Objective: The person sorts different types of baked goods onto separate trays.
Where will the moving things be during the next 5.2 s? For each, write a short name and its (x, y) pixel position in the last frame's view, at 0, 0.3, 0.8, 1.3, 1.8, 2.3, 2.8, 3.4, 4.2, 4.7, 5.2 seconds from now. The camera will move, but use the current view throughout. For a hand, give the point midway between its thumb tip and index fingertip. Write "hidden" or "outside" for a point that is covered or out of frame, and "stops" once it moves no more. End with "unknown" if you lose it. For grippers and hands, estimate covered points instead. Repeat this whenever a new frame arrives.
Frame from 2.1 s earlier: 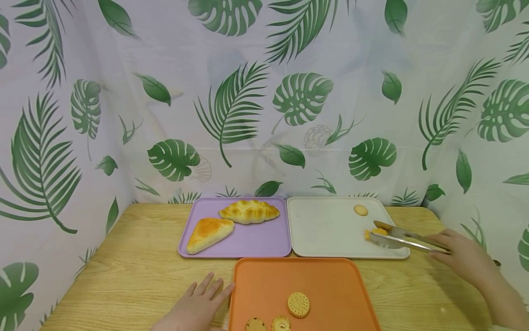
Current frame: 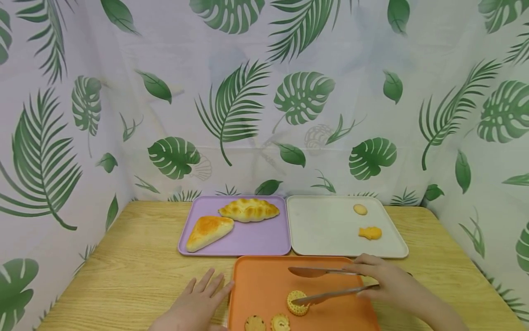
metal serving tongs: (345, 281) (339, 288) (339, 289) (347, 277) (363, 253) (374, 231) (375, 217) (367, 210) (368, 208) (369, 223) (363, 258)
round perforated biscuit: (298, 303) (298, 303) (297, 299) (306, 285) (321, 255) (332, 229) (338, 215) (338, 207) hidden hidden (337, 209)
right hand: (349, 272) (342, 279) (342, 279) (351, 269) (365, 248) (376, 228) (376, 216) (369, 208) (369, 206) (370, 221) (364, 254)

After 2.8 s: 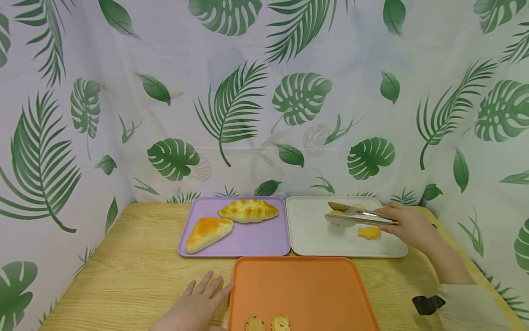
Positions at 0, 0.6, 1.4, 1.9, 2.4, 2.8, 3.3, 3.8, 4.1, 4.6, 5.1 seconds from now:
metal serving tongs: (374, 217) (366, 210) (367, 207) (368, 223) (362, 258) (343, 287) (326, 301) (330, 288) (325, 297) (324, 295) (334, 281)
scalloped face cookie: (280, 324) (280, 324) (280, 324) (280, 324) (280, 324) (280, 324) (280, 323) (283, 309) (283, 309) (283, 306) (293, 289)
right hand: (375, 215) (367, 208) (368, 206) (369, 221) (363, 253) (346, 277) (329, 291) (332, 282) (329, 288) (328, 286) (339, 273)

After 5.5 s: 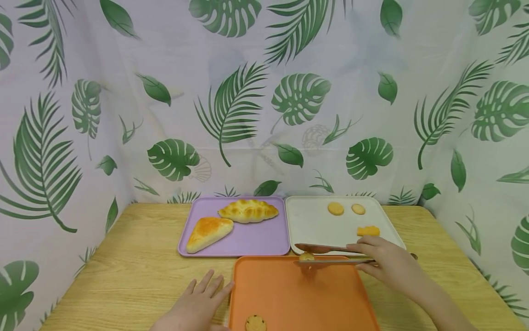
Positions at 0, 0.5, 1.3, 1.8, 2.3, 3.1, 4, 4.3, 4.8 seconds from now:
metal serving tongs: (349, 255) (366, 235) (376, 230) (378, 231) (379, 235) (388, 297) stops
scalloped face cookie: (308, 259) (325, 233) (342, 228) stops
right hand: (352, 250) (368, 232) (377, 229) (379, 229) (381, 234) (387, 288) (380, 292) stops

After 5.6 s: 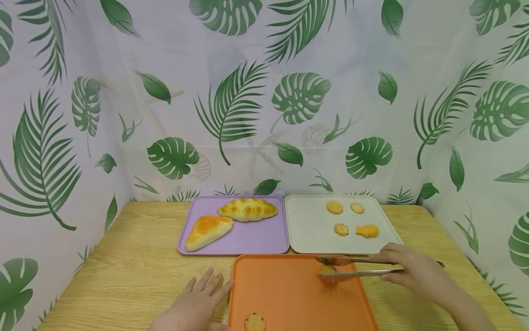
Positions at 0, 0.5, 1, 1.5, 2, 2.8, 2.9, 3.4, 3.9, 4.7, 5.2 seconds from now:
metal serving tongs: (372, 267) (364, 234) (353, 216) (349, 207) (343, 202) (345, 218) (346, 224) (353, 262) (351, 305) (351, 302) (345, 311)
round brown cookie: (327, 271) (323, 237) (318, 217) (316, 208) stops
right hand: (374, 260) (366, 230) (356, 213) (351, 206) (347, 202) (350, 217) (351, 222) (357, 257) (354, 293) (353, 291) (347, 297)

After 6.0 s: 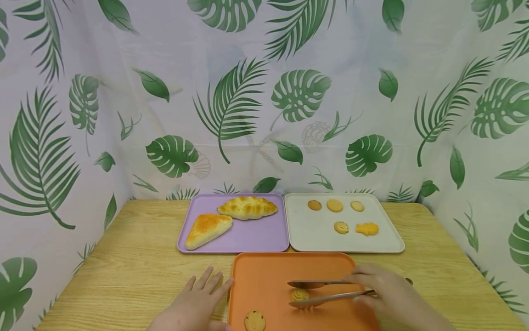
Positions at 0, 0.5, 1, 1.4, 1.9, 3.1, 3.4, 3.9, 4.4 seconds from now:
metal serving tongs: (345, 289) (350, 265) (353, 241) (354, 227) (356, 223) (334, 249) (319, 265) (297, 292) (293, 296)
swirled butter cookie: (300, 297) (306, 270) (312, 242) (317, 227) (321, 224) stops
right hand: (349, 280) (352, 259) (356, 236) (357, 225) (358, 221) (337, 245) (324, 258) (305, 282) (302, 285)

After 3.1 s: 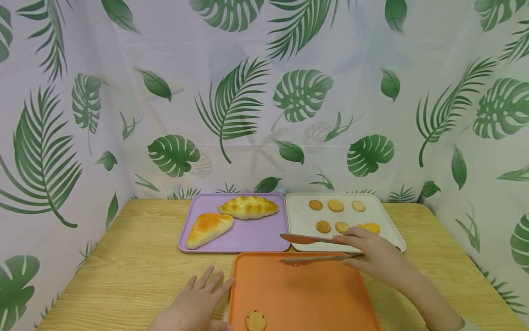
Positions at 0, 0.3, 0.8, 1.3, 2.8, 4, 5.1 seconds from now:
metal serving tongs: (336, 249) (320, 264) (298, 292) (295, 296) (320, 274) (338, 207) (326, 199)
round cookie with dark dots: (255, 321) (255, 321) (255, 321) (257, 317) (280, 286) (300, 209) (298, 205)
right hand: (339, 245) (325, 258) (306, 281) (303, 284) (325, 265) (341, 206) (330, 197)

